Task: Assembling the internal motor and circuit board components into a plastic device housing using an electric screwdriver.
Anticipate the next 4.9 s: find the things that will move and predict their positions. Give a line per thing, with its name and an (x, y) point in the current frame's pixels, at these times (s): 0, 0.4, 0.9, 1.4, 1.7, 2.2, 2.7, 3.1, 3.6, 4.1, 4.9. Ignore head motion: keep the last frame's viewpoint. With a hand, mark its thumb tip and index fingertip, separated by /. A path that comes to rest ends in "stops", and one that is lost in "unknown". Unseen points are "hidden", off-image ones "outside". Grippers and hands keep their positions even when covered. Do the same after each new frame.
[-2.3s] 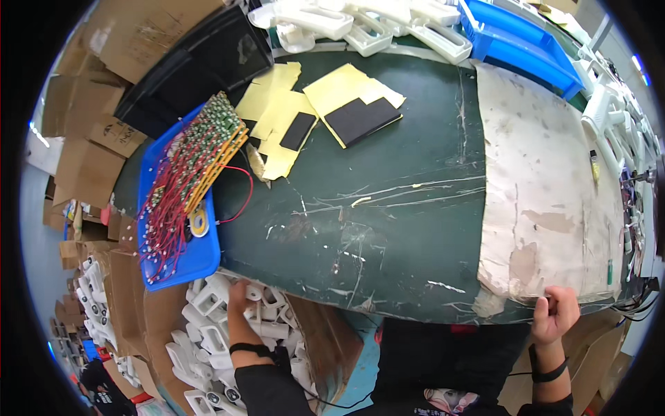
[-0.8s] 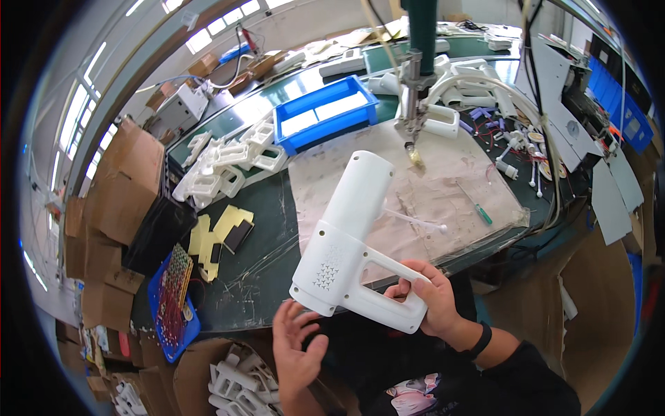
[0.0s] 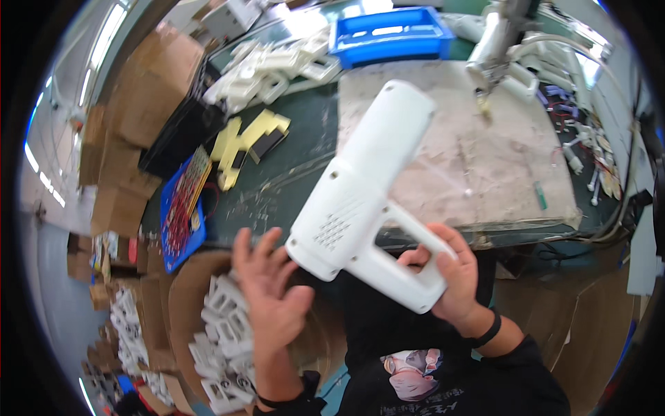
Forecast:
white plastic spray gun housing: (355, 196) (389, 168) (367, 166) (363, 166) (356, 161) (333, 185) (334, 184) (343, 186) (344, 185) (376, 196) (386, 200)
left hand: (303, 281)/(243, 231) (399, 242)/(331, 202) (362, 224)/(293, 182) (361, 221)/(300, 183) (345, 216)/(299, 178) (304, 234)/(295, 184) (307, 234)/(300, 181) (313, 237)/(303, 182) (312, 235)/(301, 182) (342, 243)/(317, 184) (351, 247)/(330, 183)
right hand: (435, 257)/(428, 225) (436, 252)/(435, 222) (474, 212)/(469, 210) unknown

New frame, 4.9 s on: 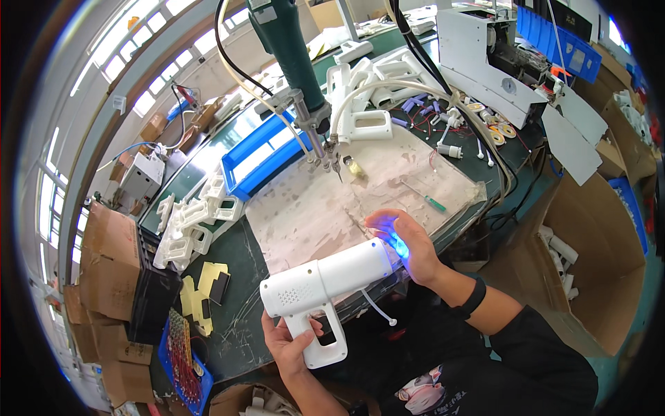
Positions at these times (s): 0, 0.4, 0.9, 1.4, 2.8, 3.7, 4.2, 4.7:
white plastic spray gun housing: (319, 288) (311, 272) (321, 249) (304, 256) (322, 247) stops
green electric screwdriver: (301, 79) (301, 79) (305, 49) (260, 89) (302, 101) (308, 87) (301, 100) (298, 77)
left hand: (312, 332)/(276, 297) (305, 316)/(273, 286) (304, 285)/(269, 269) (343, 256)/(340, 249) (333, 274)/(309, 260) (333, 267)/(310, 250) stops
right hand: (395, 219)/(375, 215) (415, 208)/(405, 187) (278, 64)/(311, 36) (203, 116)/(229, 106) (267, 96)/(286, 124) (281, 71)/(295, 106) (272, 95)/(284, 120) (270, 38)/(276, 90)

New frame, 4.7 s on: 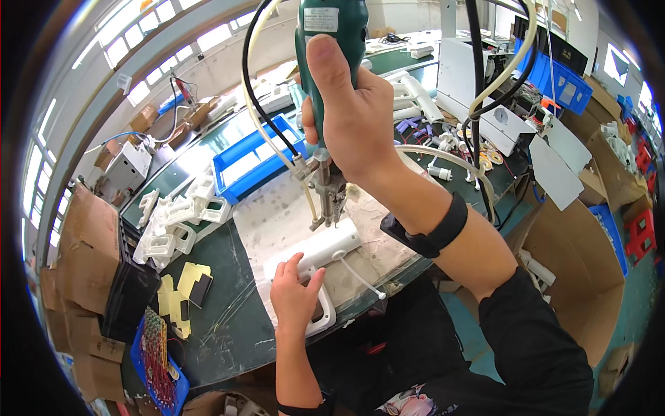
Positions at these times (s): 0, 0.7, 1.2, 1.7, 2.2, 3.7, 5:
green electric screwdriver: (332, 83) (348, 98) (329, 125) (355, 82) (274, 92) (255, 132) (278, 145)
left hand: (322, 273)/(301, 255) (263, 276)/(270, 281) (291, 286)/(278, 306) (304, 275)/(294, 295) (304, 271)/(305, 274) (312, 279)/(299, 301) (313, 280)/(305, 297)
right hand: (321, 41)/(304, 92) (325, 68)/(325, 118) (298, 122)/(296, 135) (328, 57)/(331, 105) (232, 67)/(244, 122) (221, 130)/(235, 140) (243, 146)/(250, 156)

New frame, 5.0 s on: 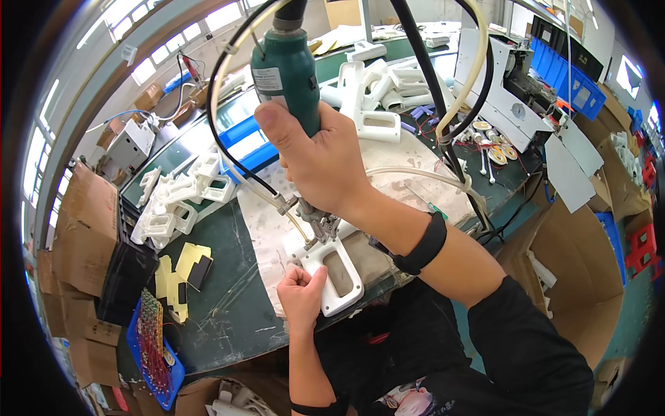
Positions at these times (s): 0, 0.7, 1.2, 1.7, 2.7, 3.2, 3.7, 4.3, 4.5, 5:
green electric screwdriver: (297, 116) (294, 118) (309, 103) (244, 95) (227, 121) (226, 122) (220, 133) (220, 134) (219, 129) (224, 122)
left hand: (319, 267)/(310, 283) (321, 266)/(312, 284) (321, 265)/(311, 278) (302, 261)/(304, 263) (326, 270)/(316, 285) stops
right hand: (258, 114)/(263, 128) (257, 121)/(263, 131) (266, 95)/(270, 112) (188, 71)/(223, 117) (191, 110)/(213, 131) (189, 116)/(208, 131) (183, 137)/(202, 141) (182, 140)/(199, 140) (183, 133)/(200, 139) (186, 124)/(201, 129)

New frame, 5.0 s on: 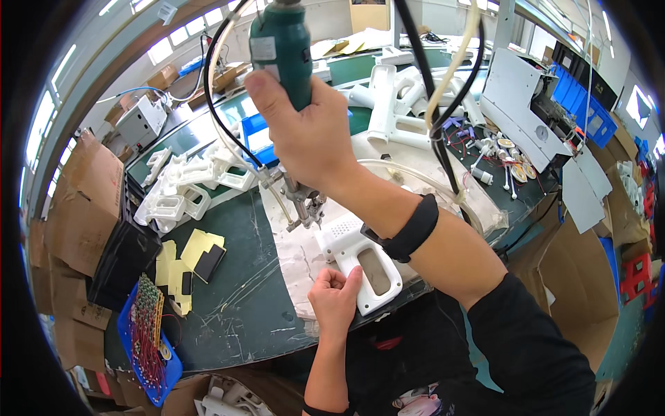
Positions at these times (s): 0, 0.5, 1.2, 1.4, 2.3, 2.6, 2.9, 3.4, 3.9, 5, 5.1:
green electric screwdriver: (289, 94) (293, 85) (286, 104) (285, 106) (295, 86) (271, 107) (292, 100) (315, 61) (314, 94) (343, 88) (345, 90)
left hand: (355, 268)/(345, 285) (345, 250)/(311, 240) (348, 248)/(317, 235) (350, 248)/(317, 236) (350, 248)/(320, 233) (349, 247)/(319, 232) (349, 247)/(319, 233) (345, 246)/(312, 235) (316, 256)/(319, 266) (324, 261)/(324, 262) (317, 263)/(320, 266)
right hand: (247, 85)/(254, 98) (256, 74)/(259, 92) (244, 98)/(254, 108) (243, 100)/(253, 109) (257, 74)/(258, 90) (232, 103)/(244, 113) (246, 95)/(258, 103) (269, 39)/(273, 78) (264, 77)/(262, 96) (295, 64)/(282, 88) (299, 67)/(288, 91)

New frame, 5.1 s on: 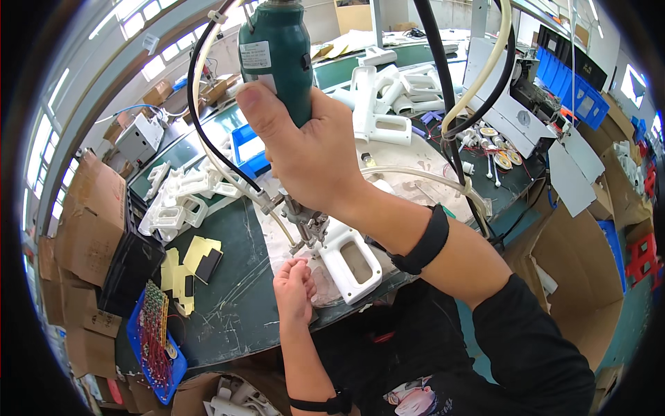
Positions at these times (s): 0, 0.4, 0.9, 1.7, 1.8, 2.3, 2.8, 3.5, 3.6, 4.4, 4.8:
white plastic spray gun housing: (340, 232) (338, 240) (340, 233) (342, 278) (342, 278) (347, 279) (337, 245) (358, 262) (354, 272) (369, 198) (380, 193)
green electric screwdriver: (286, 107) (280, 133) (287, 117) (396, 118) (396, 120) (379, 153) (387, 152) (365, 105) (323, 121) (265, 196) (298, 193)
left hand: (303, 260)/(307, 262) (332, 261)/(323, 274) (340, 256)/(328, 271) (321, 257)/(318, 269) (324, 257)/(319, 269) (333, 257)/(325, 266) (335, 260)/(326, 269) (345, 275)/(339, 279) (341, 282)/(334, 284) (334, 276)/(324, 266) (331, 275)/(327, 270)
right hand: (240, 100)/(245, 113) (238, 130)/(249, 135) (243, 114)/(252, 122) (362, 103)/(339, 123) (363, 106)/(339, 125) (332, 150)/(330, 158) (335, 155)/(337, 163) (294, 66)/(293, 121) (246, 92)/(261, 133) (229, 218)/(256, 201) (243, 216)/(266, 195)

